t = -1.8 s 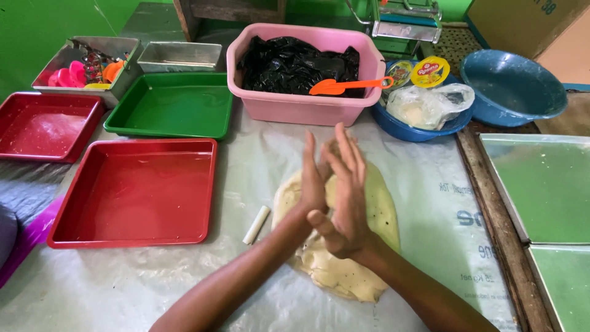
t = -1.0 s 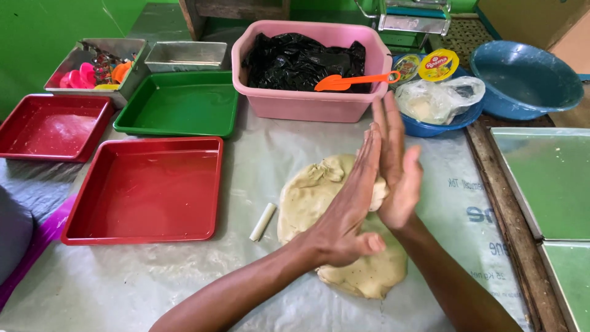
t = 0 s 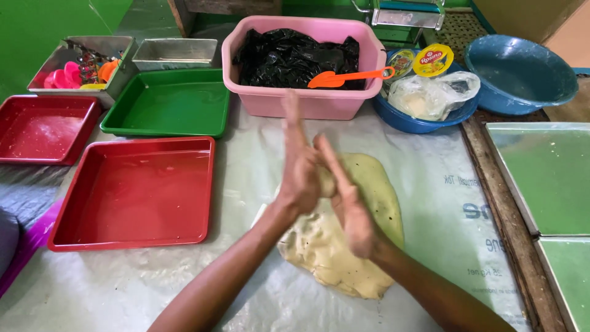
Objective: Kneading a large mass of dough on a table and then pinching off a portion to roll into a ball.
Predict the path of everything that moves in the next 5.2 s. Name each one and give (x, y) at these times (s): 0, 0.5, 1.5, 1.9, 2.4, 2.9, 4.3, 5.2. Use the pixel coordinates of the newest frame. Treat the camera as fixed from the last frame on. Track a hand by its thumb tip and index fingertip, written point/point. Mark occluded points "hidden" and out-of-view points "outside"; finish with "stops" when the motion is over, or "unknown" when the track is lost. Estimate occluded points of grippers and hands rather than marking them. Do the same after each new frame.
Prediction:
small dough ball: (325, 182) (332, 184) (332, 182) (343, 182) (357, 181) (370, 180) (328, 161) (328, 172)
left hand: (320, 152)/(295, 90) (331, 160)/(323, 107) (334, 195)/(316, 118) (344, 193)/(330, 105) (388, 224)/(380, 139) (396, 208)/(353, 125) (338, 164)/(315, 142) (342, 179)/(315, 138)
right hand: (361, 175)/(327, 132) (349, 160)/(323, 137) (368, 177)/(331, 114) (354, 164)/(327, 136) (398, 142)/(363, 112) (412, 149)/(371, 103) (322, 180)/(322, 146) (314, 183)/(316, 161)

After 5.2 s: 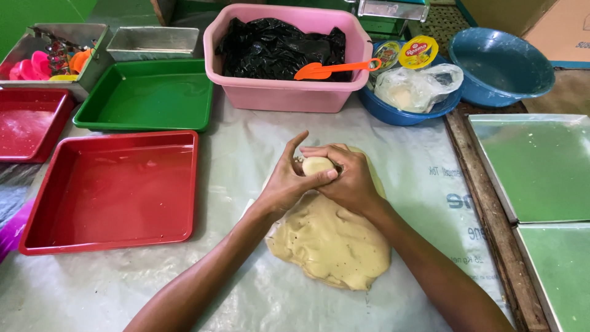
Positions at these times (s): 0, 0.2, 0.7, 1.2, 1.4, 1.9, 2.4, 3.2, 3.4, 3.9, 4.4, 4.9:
small dough ball: (317, 168) (320, 173) (321, 171) (313, 173) (313, 172) (317, 172) (316, 171) (306, 171) (302, 171) (305, 172) stops
left hand: (332, 175)/(304, 133) (334, 181)/(306, 130) (326, 169)/(306, 136) (318, 162)/(308, 136) (323, 168)/(309, 137) (328, 176)/(309, 137) (324, 174)/(313, 139) (333, 184)/(316, 140) (329, 187)/(311, 140) stops
right hand: (303, 179)/(305, 157) (303, 187)/(302, 158) (300, 185)/(305, 163) (299, 198)/(295, 162) (299, 196)/(297, 162) (304, 185)/(301, 167) (301, 189)/(301, 163) (309, 175)/(294, 154) (305, 178)/(290, 161) (313, 176)/(292, 159) (314, 175)/(294, 161) (305, 182)/(294, 160)

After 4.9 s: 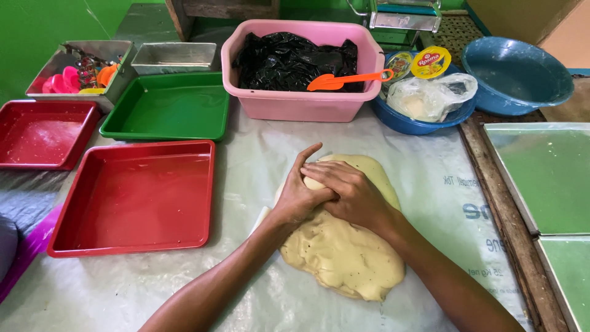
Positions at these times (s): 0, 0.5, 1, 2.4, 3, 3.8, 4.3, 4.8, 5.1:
small dough ball: (314, 182) (312, 181) (311, 184) (326, 179) (324, 184) (329, 177) (320, 177) (316, 176) (314, 177)
left hand: (336, 194)/(319, 146) (339, 195)/(320, 147) (312, 163)/(316, 144) (337, 186)/(318, 147) (327, 170)/(322, 149) (345, 200)/(326, 146) (349, 192)/(332, 150) (346, 183)/(330, 167) (340, 185)/(327, 173)
right hand: (312, 189)/(302, 168) (308, 193)/(301, 172) (310, 206)/(304, 169) (313, 190)/(311, 170) (306, 203)/(307, 167) (317, 194)/(315, 168) (327, 177)/(320, 167) (323, 176)/(312, 163) (311, 190)/(305, 161)

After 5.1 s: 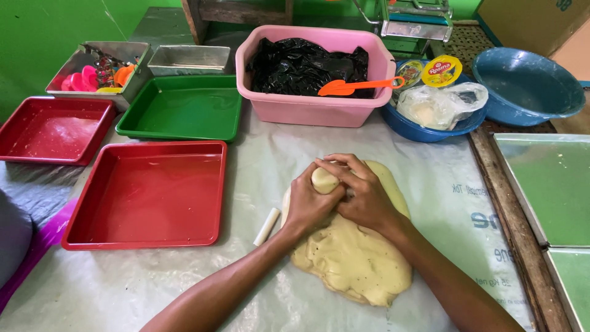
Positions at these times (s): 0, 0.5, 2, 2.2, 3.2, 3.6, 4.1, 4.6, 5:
small dough ball: (324, 180) (320, 188) (341, 181) (343, 185) (351, 183) (340, 171) (329, 183) stops
left hand: (350, 188)/(337, 176) (348, 192)/(335, 183) (348, 177)/(329, 153) (349, 179)/(330, 153) (349, 192)/(331, 155) (347, 176)/(345, 157) (356, 197)/(348, 165) (351, 199)/(336, 156) (348, 197)/(333, 152)
right hand: (321, 192)/(316, 163) (333, 188)/(308, 180) (326, 190)/(334, 165) (328, 197)/(326, 161) (334, 190)/(333, 177) (334, 185)/(332, 153) (330, 187)/(318, 171) stops

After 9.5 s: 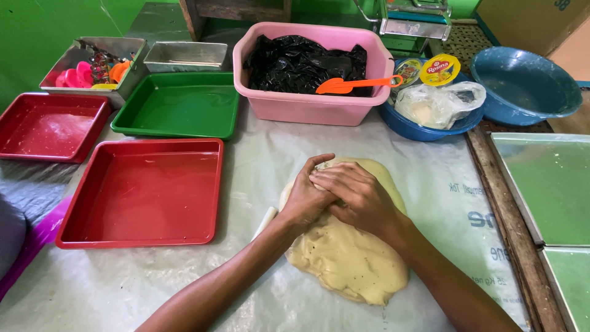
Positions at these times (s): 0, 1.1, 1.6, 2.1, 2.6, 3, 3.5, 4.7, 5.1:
small dough ball: (319, 184) (331, 175) (334, 179) (340, 194) (340, 196) (335, 196) (328, 194) (333, 203) (331, 201)
left hand: (348, 195)/(331, 158) (324, 159)/(330, 154) (333, 177)/(318, 147) (347, 199)/(320, 157) (343, 196)/(320, 162) (340, 196)/(317, 158) (340, 202)/(311, 152) (333, 199)/(314, 158) (334, 198)/(313, 155)
right hand: (322, 192)/(310, 177) (332, 178)/(329, 161) (320, 207)/(317, 155) (317, 206)/(321, 187) (315, 206)/(314, 186) (315, 204)/(312, 188) (314, 215)/(312, 186) (308, 218)/(311, 198) (309, 213)/(311, 198)

